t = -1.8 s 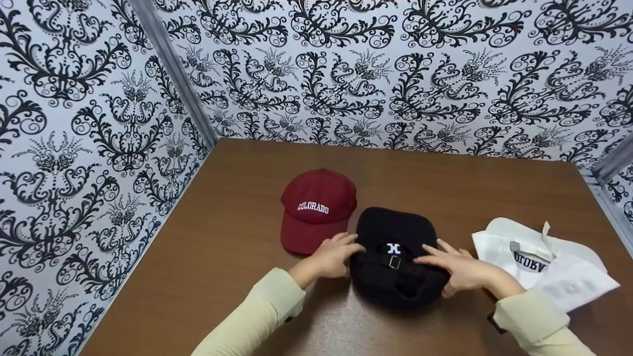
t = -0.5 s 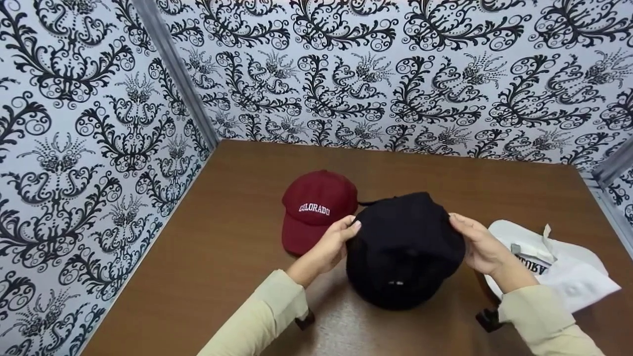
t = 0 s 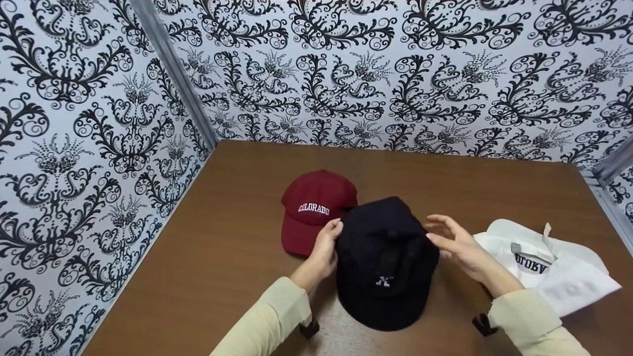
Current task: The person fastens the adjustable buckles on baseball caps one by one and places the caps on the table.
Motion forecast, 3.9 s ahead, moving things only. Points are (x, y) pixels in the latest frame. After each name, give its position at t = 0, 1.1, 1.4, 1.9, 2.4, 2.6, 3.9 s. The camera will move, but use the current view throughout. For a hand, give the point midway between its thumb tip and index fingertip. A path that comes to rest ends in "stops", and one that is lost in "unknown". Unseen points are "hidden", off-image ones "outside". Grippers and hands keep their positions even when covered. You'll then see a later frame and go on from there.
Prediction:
black baseball cap: (387, 262) (384, 268) (387, 269) (387, 273) (388, 276) (391, 277) (386, 291)
left hand: (347, 225) (350, 227) (352, 225) (373, 245) (371, 246) (373, 246) (387, 245)
right hand: (430, 229) (415, 252) (419, 254) (419, 256) (424, 258) (425, 257) (415, 250)

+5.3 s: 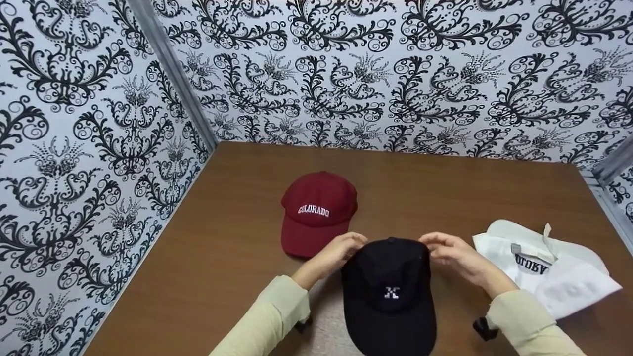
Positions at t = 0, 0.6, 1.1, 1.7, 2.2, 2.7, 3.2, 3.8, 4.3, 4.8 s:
black baseball cap: (390, 295) (386, 293) (384, 289) (385, 291) (385, 289) (386, 289) (386, 270) (385, 256) (375, 237) (368, 222)
red Colorado baseball cap: (318, 214) (318, 214) (318, 214) (318, 214) (318, 214) (318, 214) (318, 214) (318, 214) (305, 204) (297, 198)
left hand: (366, 246) (353, 256) (353, 248) (346, 261) (347, 249) (353, 265) (359, 253) (378, 277) (368, 262) (358, 250)
right hand: (427, 250) (429, 261) (430, 257) (427, 261) (430, 258) (435, 260) (433, 246) (414, 257) (399, 249) (388, 248)

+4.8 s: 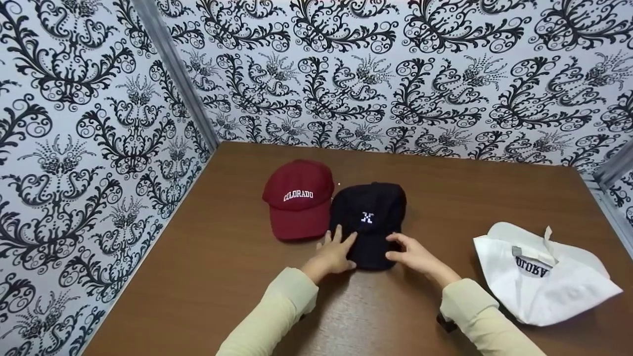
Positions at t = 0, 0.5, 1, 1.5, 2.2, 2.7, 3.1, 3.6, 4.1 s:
white baseball cap: (544, 274) (544, 274) (544, 274) (531, 268) (538, 271) (526, 264) (483, 256) (477, 257) (473, 258)
right hand: (389, 249) (422, 233) (455, 225) (468, 244) (472, 250) (470, 245) (433, 243) (433, 243) (489, 245)

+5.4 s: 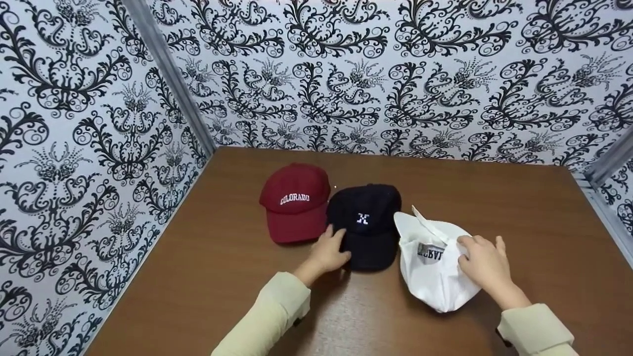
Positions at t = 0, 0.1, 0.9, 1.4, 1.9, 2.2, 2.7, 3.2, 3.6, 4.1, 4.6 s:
left hand: (351, 243) (357, 239) (402, 252) (393, 248) (381, 256) (382, 259) (394, 261) (390, 257) (389, 254) (395, 261) (400, 265)
right hand: (464, 251) (463, 251) (463, 247) (467, 251) (474, 251) (471, 252) (439, 251) unknown

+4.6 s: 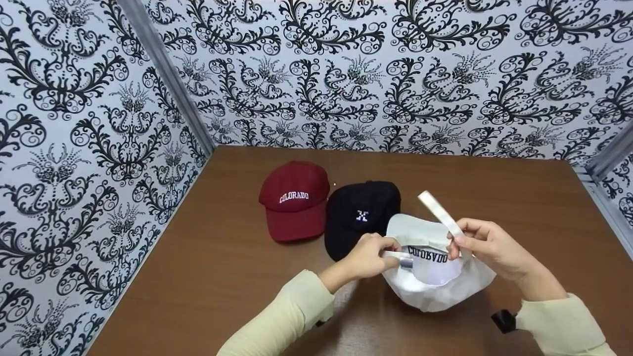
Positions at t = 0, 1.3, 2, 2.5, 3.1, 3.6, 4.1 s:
right hand: (456, 244) (430, 264) (429, 267) (426, 267) (420, 269) (421, 261) (430, 266)

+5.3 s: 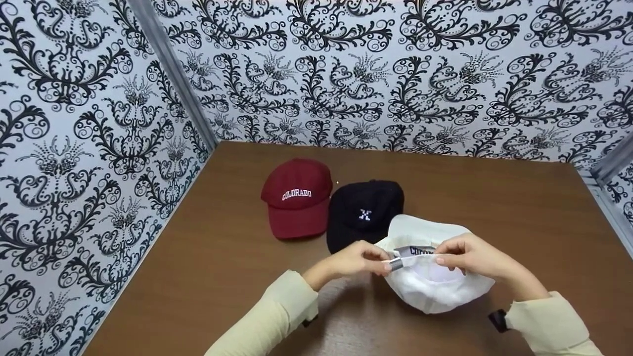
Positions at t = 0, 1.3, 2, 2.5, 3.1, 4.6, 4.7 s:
left hand: (392, 273) (389, 262) (381, 257) (380, 255) (380, 257) (383, 252) (384, 252)
right hand: (438, 265) (408, 268) (414, 269) (414, 265) (416, 262) (438, 269) (445, 276)

